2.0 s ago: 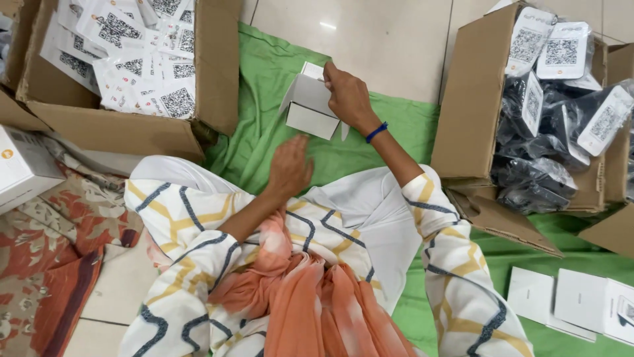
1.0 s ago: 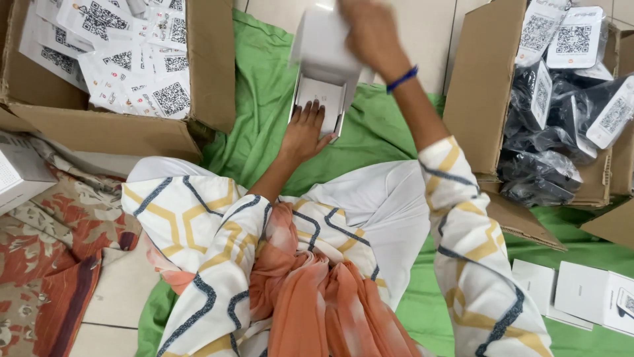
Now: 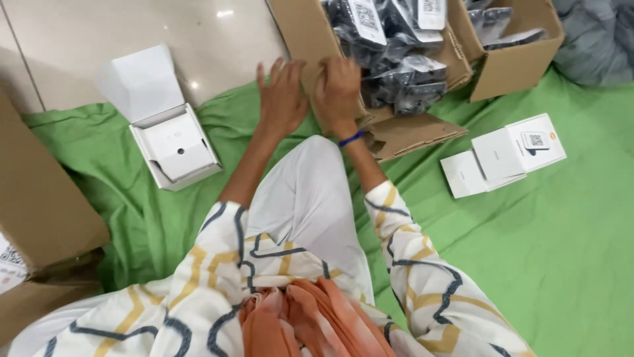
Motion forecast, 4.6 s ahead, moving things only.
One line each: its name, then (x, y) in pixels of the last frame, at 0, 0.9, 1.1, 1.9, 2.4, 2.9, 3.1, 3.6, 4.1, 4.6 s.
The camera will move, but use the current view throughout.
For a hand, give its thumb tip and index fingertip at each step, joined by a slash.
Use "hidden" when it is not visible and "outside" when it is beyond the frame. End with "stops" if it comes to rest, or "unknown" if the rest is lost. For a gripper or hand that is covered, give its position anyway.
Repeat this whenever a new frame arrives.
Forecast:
plastic-wrapped QR code device: hidden (217, 155) (190, 223) (167, 158) (170, 159) (175, 165) (170, 160) (176, 161) stops
left hand: (301, 98)/(300, 62) (236, 176)/(215, 156) (193, 212)/(179, 199) (157, 136)/(132, 129) (158, 133)/(122, 119) (189, 199)/(156, 164) (182, 192)/(146, 164) (97, 184)/(65, 169) (36, 244)/(14, 243) (58, 271)/(47, 265)
right hand: (321, 75)/(319, 64) (253, 149)/(252, 138) (201, 200)/(202, 173) (152, 115)/(153, 118) (157, 128)/(149, 110) (198, 190)/(189, 147) (192, 185)/(192, 137) (93, 180)/(66, 148) (82, 240)/(58, 237) (84, 232)/(60, 224)

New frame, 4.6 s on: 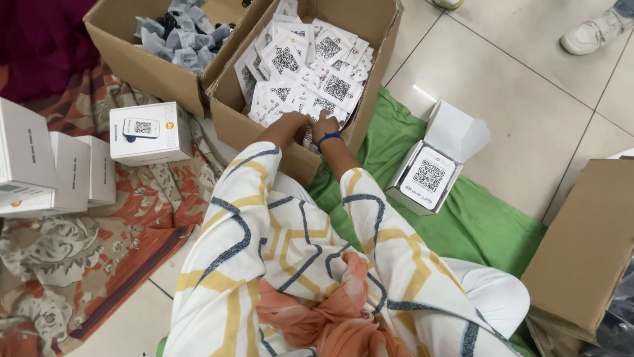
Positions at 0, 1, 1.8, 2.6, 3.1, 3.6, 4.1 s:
white product box: (428, 175) (428, 175) (428, 175) (445, 179) (446, 180) (451, 178) (449, 200)
white QR code card packet: (319, 111) (438, 165) (514, 191) (514, 191) (514, 191) hidden hidden
left hand: (299, 144)/(297, 134) (394, 149)/(394, 131) (428, 115)/(415, 118) (416, 176)/(440, 137) (414, 181)/(441, 142) (424, 185)/(445, 162) (431, 181)/(438, 145)
right hand: (312, 133)/(310, 115) (422, 152)/(442, 139) (491, 145)/(477, 148) (466, 197)/(485, 166) (461, 201)/(481, 168) (454, 209)/(466, 180) (484, 203)/(485, 171)

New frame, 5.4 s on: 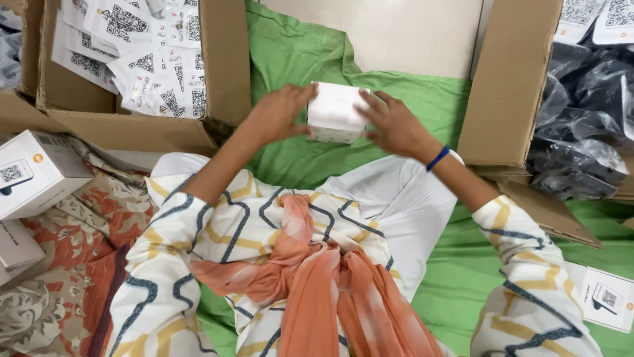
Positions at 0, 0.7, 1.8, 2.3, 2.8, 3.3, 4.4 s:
white product box: (337, 112) (544, 145) (622, 266) stops
white product box: hidden hidden hidden outside outside (298, 73) (298, 79)
left hand: (314, 131)/(314, 92) (477, 206)/(503, 167) (413, 170)/(428, 140) outside outside (295, 101)/(279, 48) (288, 94)/(296, 52)
right hand: (366, 135)/(360, 104) (492, 195)/(569, 178) (404, 162)/(432, 139) (22, 208)/(10, 166) (74, 150)/(10, 154) (317, 98)/(304, 44) (311, 98)/(303, 50)

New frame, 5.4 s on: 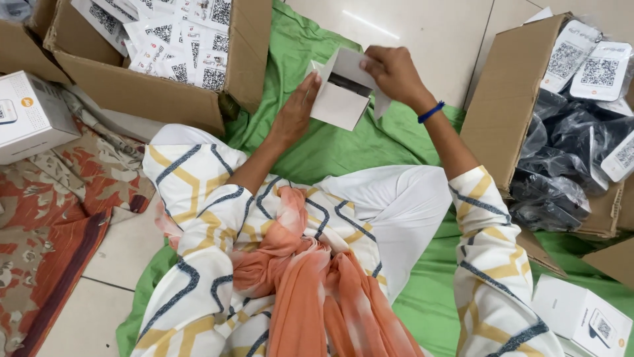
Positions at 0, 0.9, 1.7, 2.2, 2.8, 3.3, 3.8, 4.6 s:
white product box: (344, 91) (323, 119) (325, 128) stops
plastic-wrapped QR code device: hidden hidden hidden (607, 192) (362, 154) (329, 143) (333, 121) (326, 125)
left hand: (313, 111)/(319, 80) (335, 149)/(323, 112) (438, 159)/(470, 119) (544, 220)/(587, 182) (356, 129)/(355, 120) (331, 88)/(320, 103) (333, 73)/(324, 84) (319, 86)/(310, 99)

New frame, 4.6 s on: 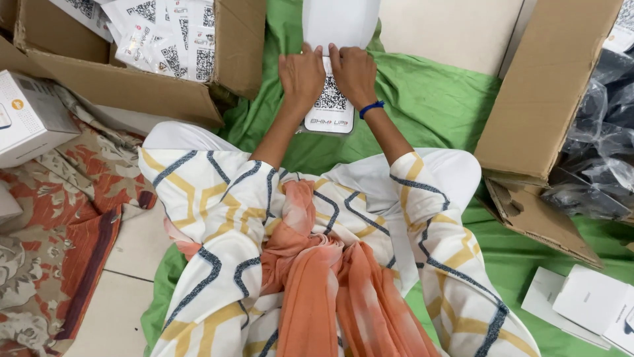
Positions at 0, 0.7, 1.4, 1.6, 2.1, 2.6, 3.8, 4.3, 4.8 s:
white product box: (330, 87) (330, 87) (330, 87) (330, 87) (330, 87) (330, 87) (330, 87) (343, 97) (339, 94)
plastic-wrapped QR code device: (330, 94) (323, 111) (323, 111) (323, 111) (323, 111) (323, 111) hidden hidden hidden
white QR code card packet: hidden hidden outside outside (352, 81) (338, 91) (339, 105) (344, 101) (340, 97)
left hand: (320, 50)/(312, 66) (232, 6)/outside (119, 9)/(111, 6) outside (341, 95)/(336, 74) (312, 89)/(316, 79) (297, 28)/(281, 15) (327, 31)/(314, 2) (323, 68)/(319, 47)
right hand: (330, 47)/(339, 66) (255, 18)/(245, 8) (168, 53)/(167, 40) (198, 9)/(179, 4) (359, 94)/(362, 84) (360, 106)/(364, 96) (348, 112)/(363, 107) (397, 54)/(400, 60) (364, 83)/(367, 82)

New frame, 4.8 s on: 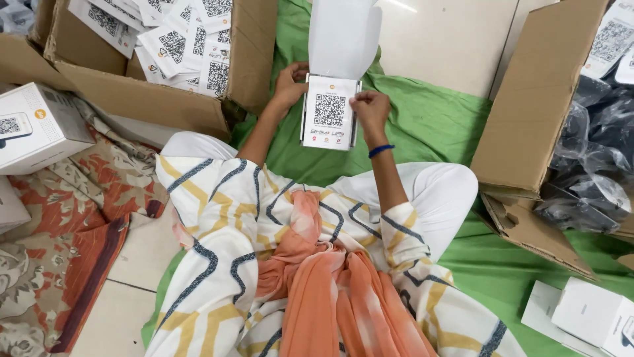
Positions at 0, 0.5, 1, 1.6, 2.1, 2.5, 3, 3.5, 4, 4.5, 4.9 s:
white product box: (331, 109) (332, 116) (334, 123) (335, 124) (331, 135) (331, 115) (337, 110) (338, 116) (336, 120) (359, 124) outside
white QR code card packet: (330, 112) (332, 126) (332, 126) (332, 126) hidden hidden hidden hidden hidden hidden hidden
left hand: (315, 85)/(312, 65) (292, 39)/(309, 49) (311, 126)/(321, 84) (308, 125)/(322, 87) (295, 153)/(328, 123) (306, 101)/(319, 78) (317, 102)/(316, 71) (319, 110)/(315, 83) (301, 151)/(316, 96) (352, 174)/(364, 114) (568, 308)/outside
right hand: (355, 99)/(358, 98) (410, 52)/(389, 49) (363, 121)/(367, 93) (362, 132)/(371, 100) (354, 169)/(343, 133) (361, 130)/(357, 91) (364, 126)/(361, 83) (366, 134)/(365, 91) (360, 161)/(355, 117) (377, 166)/(385, 129) (603, 313)/outside

